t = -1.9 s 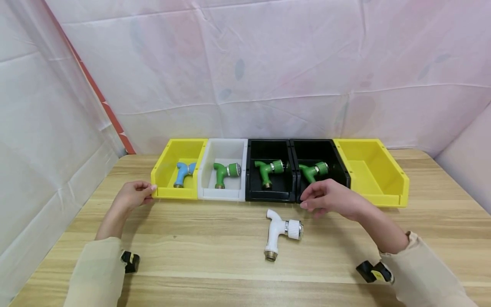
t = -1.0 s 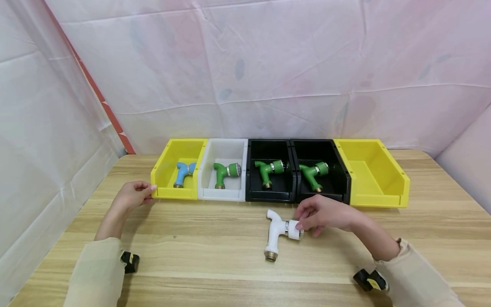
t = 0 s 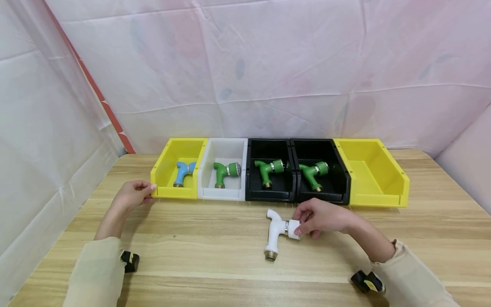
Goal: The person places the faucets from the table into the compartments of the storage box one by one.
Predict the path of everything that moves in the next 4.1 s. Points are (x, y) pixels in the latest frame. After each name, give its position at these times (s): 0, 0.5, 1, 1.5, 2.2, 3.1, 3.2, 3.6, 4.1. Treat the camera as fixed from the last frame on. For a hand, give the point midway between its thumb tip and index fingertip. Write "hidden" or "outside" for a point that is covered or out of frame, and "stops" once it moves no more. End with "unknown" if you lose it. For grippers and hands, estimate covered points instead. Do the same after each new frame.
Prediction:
white plastic faucet: (276, 229) (278, 227) (279, 227) (281, 225) (283, 224) (294, 220) (296, 218) (305, 215) (316, 211)
right hand: (303, 233) (304, 230) (305, 224) (305, 217) (308, 215) (318, 209) (320, 207) (329, 203) (342, 196)

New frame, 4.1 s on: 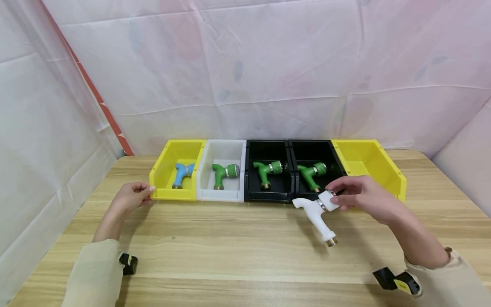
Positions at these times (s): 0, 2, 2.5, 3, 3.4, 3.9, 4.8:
white plastic faucet: (315, 211) hidden (370, 167) (366, 164) (361, 167) (359, 171) (358, 175)

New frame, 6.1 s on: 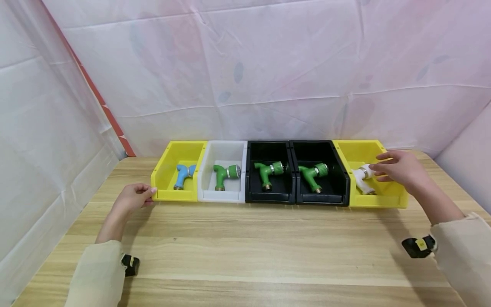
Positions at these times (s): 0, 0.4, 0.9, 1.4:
right hand: (384, 162) (386, 162) (388, 164) (394, 168)

